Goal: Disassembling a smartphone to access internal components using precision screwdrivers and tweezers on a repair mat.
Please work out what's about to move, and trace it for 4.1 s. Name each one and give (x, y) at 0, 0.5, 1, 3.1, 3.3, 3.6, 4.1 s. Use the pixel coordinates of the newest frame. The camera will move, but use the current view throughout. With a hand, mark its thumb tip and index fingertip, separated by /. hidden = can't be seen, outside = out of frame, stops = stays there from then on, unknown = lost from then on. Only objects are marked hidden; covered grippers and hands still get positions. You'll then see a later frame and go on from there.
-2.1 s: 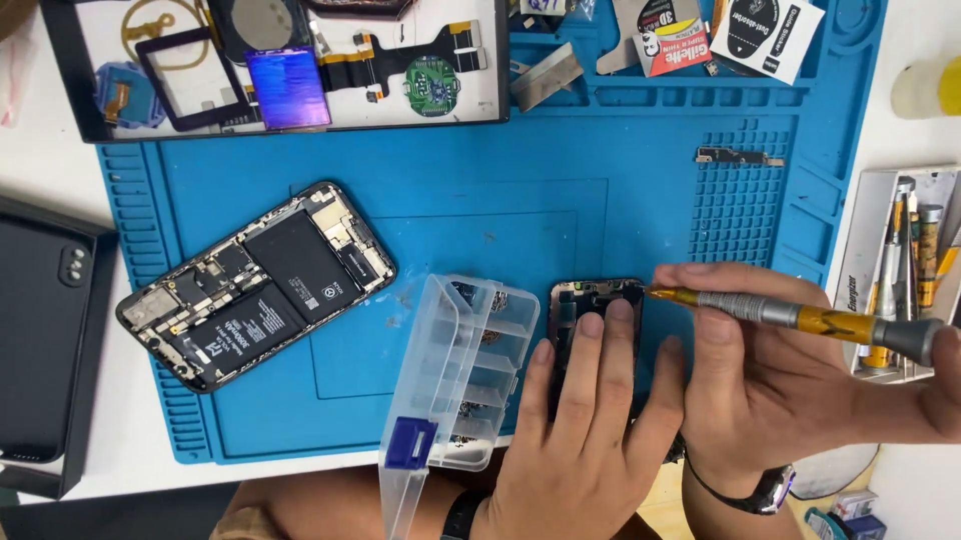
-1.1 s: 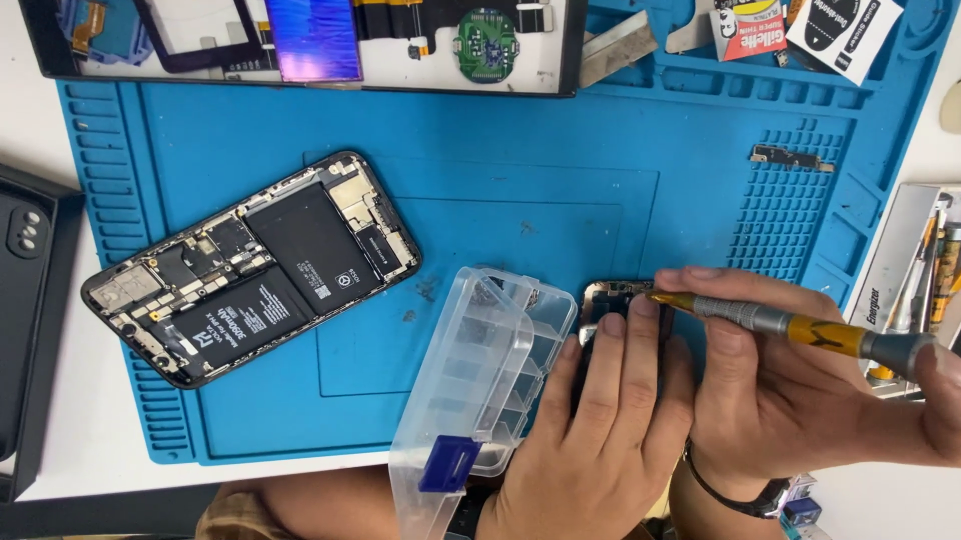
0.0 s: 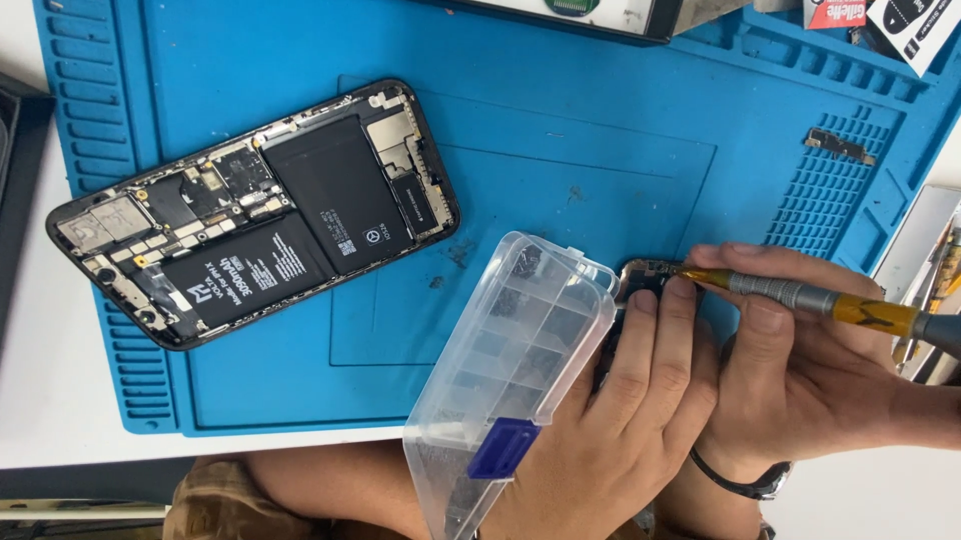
yellow and silver precision screwdriver: (827, 305) (790, 306) (799, 316) (818, 313) (814, 334) (801, 355) (803, 357)
left hand: (705, 385)/(702, 319) (697, 390)/(700, 321) (680, 375)/(687, 311) unknown
right hand: (782, 278)/(767, 266) (766, 290)/(883, 357) (754, 287)/(759, 274) (744, 278)/(759, 251) (734, 299)/(773, 279) (718, 327)/(781, 292) (735, 352)/(797, 292)

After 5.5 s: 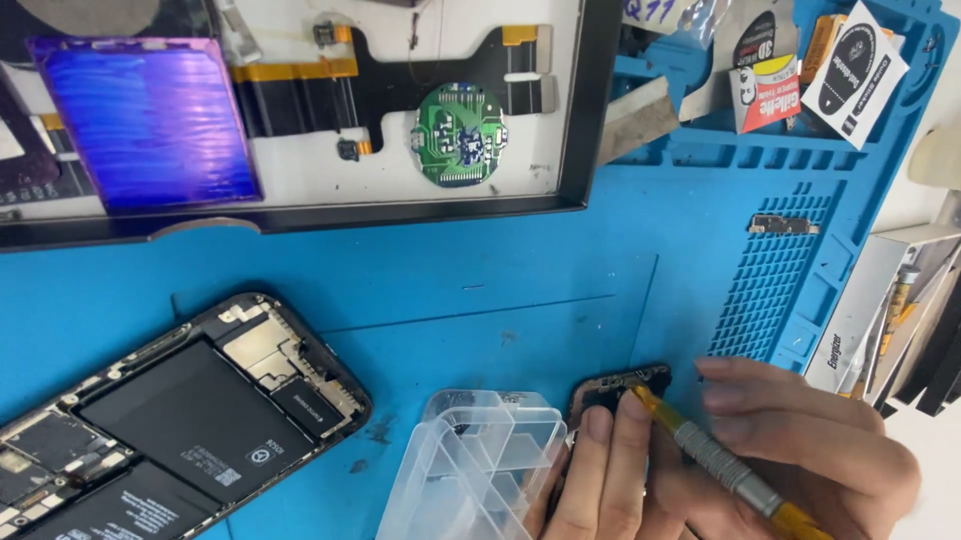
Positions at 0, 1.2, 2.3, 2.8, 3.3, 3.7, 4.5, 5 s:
yellow and silver precision screwdriver: (755, 492) (803, 478) (791, 464) (800, 455) (782, 476) outside outside outside
left hand: (678, 433)/(659, 436) (689, 437)/(674, 423) (674, 428)/(650, 412) unknown
right hand: (674, 484)/(740, 420) (714, 451)/(716, 395) (762, 464)/(725, 394) (711, 362)/(631, 349) (755, 414)/(707, 368) (937, 438)/outside outside outside

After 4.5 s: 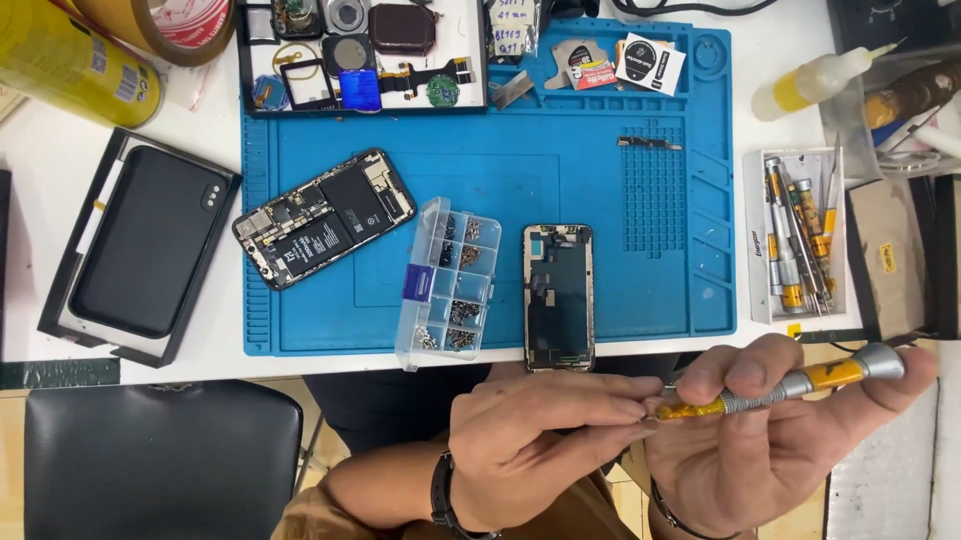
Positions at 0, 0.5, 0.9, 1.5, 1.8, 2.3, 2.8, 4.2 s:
yellow and silver precision screwdriver: (788, 386) (793, 393) (798, 396) (730, 232) (651, 204) (616, 206) (611, 214) (604, 236)
left hand: (642, 431)/(633, 409) (641, 428)/(636, 407) (638, 410)/(629, 391) (601, 313)/(601, 296) (601, 278)/(592, 253) (573, 255)/(581, 248) (572, 257)/(571, 247) (571, 276)/(572, 249)
right hand: (745, 397)/(901, 358) (746, 400)/(911, 367) (747, 396)/(914, 380) (702, 240)/(731, 236) (620, 200)/(628, 200) (581, 202)/(601, 200) (578, 213)/(598, 206) (579, 230)/(592, 220)

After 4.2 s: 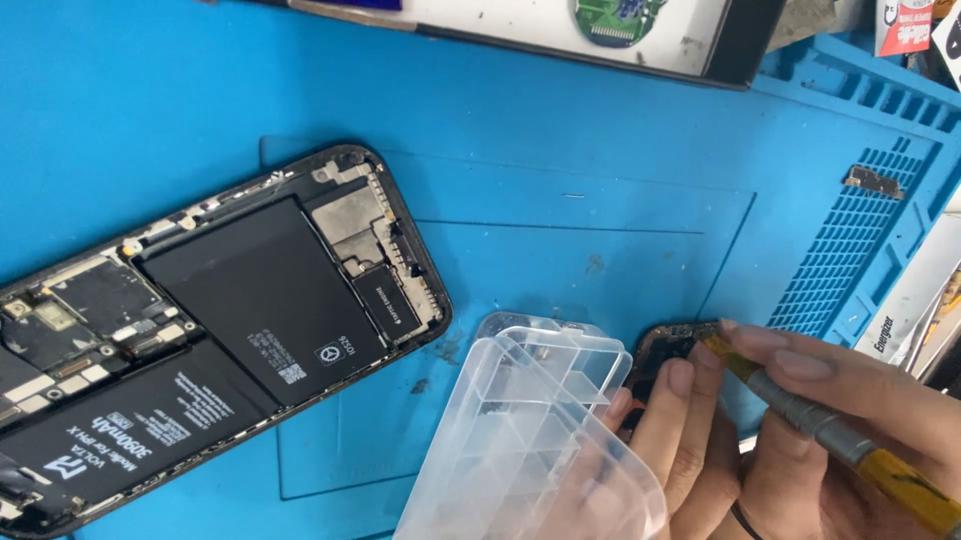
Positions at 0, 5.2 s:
yellow and silver precision screwdriver: (848, 445) (900, 401)
left hand: (710, 440)/(720, 385) (788, 372)/(760, 353)
right hand: (780, 394)/(786, 353) (855, 390)/(819, 357)

